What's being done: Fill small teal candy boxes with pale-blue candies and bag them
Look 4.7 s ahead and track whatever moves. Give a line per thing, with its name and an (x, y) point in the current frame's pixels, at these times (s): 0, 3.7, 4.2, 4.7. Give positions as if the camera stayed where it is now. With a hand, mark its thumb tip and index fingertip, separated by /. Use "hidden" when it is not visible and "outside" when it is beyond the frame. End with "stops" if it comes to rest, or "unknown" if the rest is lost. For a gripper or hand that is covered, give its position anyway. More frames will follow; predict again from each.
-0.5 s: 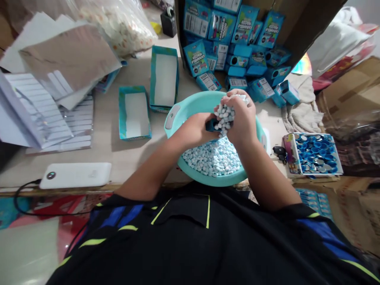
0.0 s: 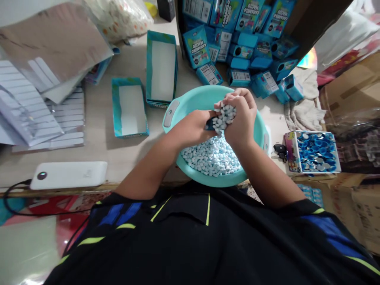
small teal candy box: (211, 124) (208, 139) hidden hidden
left hand: (220, 133)/(224, 121) (209, 137)/(212, 132) unknown
right hand: (227, 94)/(230, 99) (207, 133)/(205, 131) unknown

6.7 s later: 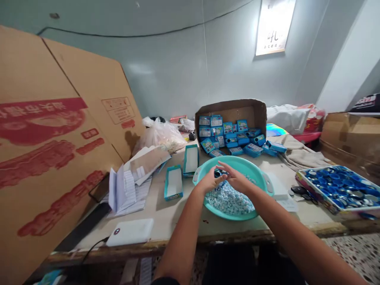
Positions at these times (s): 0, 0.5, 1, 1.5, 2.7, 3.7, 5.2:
left hand: (228, 179)/(218, 166) (224, 181)/(226, 167) (223, 177)/(220, 161) (224, 176)/(221, 163) (228, 182)/(230, 174) (227, 178)/(227, 168) (226, 179)/(224, 172)
right hand: (223, 176)/(217, 163) (227, 176)/(219, 174) (237, 170)/(237, 165) (222, 197)/(222, 192) (222, 152)/(223, 158) (220, 155)/(225, 156) (226, 151)/(220, 158)

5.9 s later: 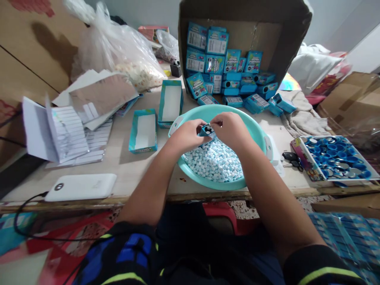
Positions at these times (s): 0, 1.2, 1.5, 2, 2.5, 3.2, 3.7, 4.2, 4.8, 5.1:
small teal candy box: (206, 131) (204, 133) (206, 119) (208, 120) (197, 115) (196, 115) (206, 130) (204, 135) (204, 133) (203, 128)
handful of pale-blue candies: hidden hidden hidden hidden hidden hidden (220, 111) (210, 119) (209, 111) hidden
left hand: (211, 139)/(209, 129) (205, 136)/(205, 129) (205, 130)/(207, 118) (211, 137)/(209, 111) (197, 128)/(195, 113) (197, 129)/(195, 111) (206, 140)/(207, 135) (210, 145)/(209, 137) (208, 143)/(208, 134) (207, 137)/(206, 129)
right hand: (215, 125)/(210, 129) (203, 119)/(204, 122) (196, 126)/(206, 103) (201, 120)/(220, 95) (198, 148)/(206, 135) (194, 161)/(198, 153) (212, 89)/(213, 104) (214, 89)/(206, 104) (209, 89)/(203, 106) (199, 88)/(189, 100)

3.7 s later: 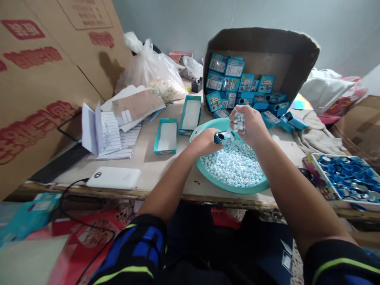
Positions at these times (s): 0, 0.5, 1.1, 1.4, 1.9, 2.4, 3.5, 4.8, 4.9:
small teal candy box: (223, 138) (221, 142) (221, 140) (220, 136) (217, 131) (213, 130) (220, 125) (288, 142) (293, 144)
handful of pale-blue candies: (239, 122) (228, 128) (229, 122) hidden hidden hidden hidden hidden hidden
left hand: (222, 146)/(224, 142) (226, 151)/(225, 144) (225, 149)/(225, 141) (223, 144)/(222, 137) (221, 137)/(222, 121) (218, 139)/(215, 125) (223, 135)/(209, 109) (228, 151)/(222, 148) (228, 152)/(221, 148)
right hand: (234, 104)/(232, 116) (235, 104)/(226, 116) (231, 105)/(223, 117) (225, 103)/(213, 112) (224, 122)/(222, 127) (222, 126)/(216, 132) (214, 126)/(219, 121) (284, 141)/(292, 138) (290, 140)/(303, 131)

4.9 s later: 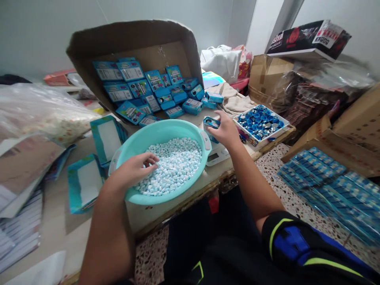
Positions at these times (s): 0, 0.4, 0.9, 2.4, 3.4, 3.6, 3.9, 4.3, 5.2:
small teal candy box: (212, 126) (213, 130) (213, 130) (228, 118) (215, 130) stops
left hand: (160, 166)/(157, 164) (158, 169)/(155, 166) (158, 169)/(157, 165) (161, 165)/(156, 165) (161, 167)/(158, 163) (165, 172)/(162, 162) (166, 174)/(163, 162) (165, 168)/(160, 161) (182, 151)/(175, 149)
right hand: (207, 125)/(212, 112) (227, 133)/(235, 119) (223, 150)/(224, 135) (224, 133)/(227, 122) (219, 140)/(218, 132) (234, 128)/(229, 125) (243, 128)/(234, 128) (244, 127)/(237, 132) (246, 131)/(237, 134)

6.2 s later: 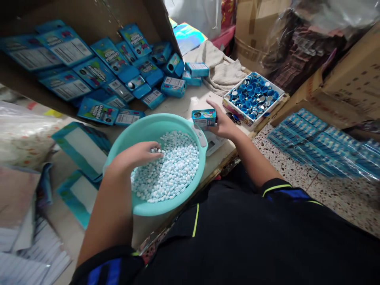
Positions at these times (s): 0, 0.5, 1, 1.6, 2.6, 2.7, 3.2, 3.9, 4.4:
small teal candy box: (204, 120) (163, 132) (161, 136) (163, 141) (209, 109) (211, 115) (204, 118) (204, 118) (199, 116)
left hand: (165, 156)/(162, 154) (152, 137)/(156, 136) unknown
right hand: (203, 130)/(206, 101) (170, 139)/(156, 127) (164, 143)/(153, 130) (165, 146)/(151, 141) (208, 116)/(210, 102) (209, 119)/(212, 109) (227, 133)/(231, 120) (234, 138)/(235, 129) (203, 122)/(199, 110)

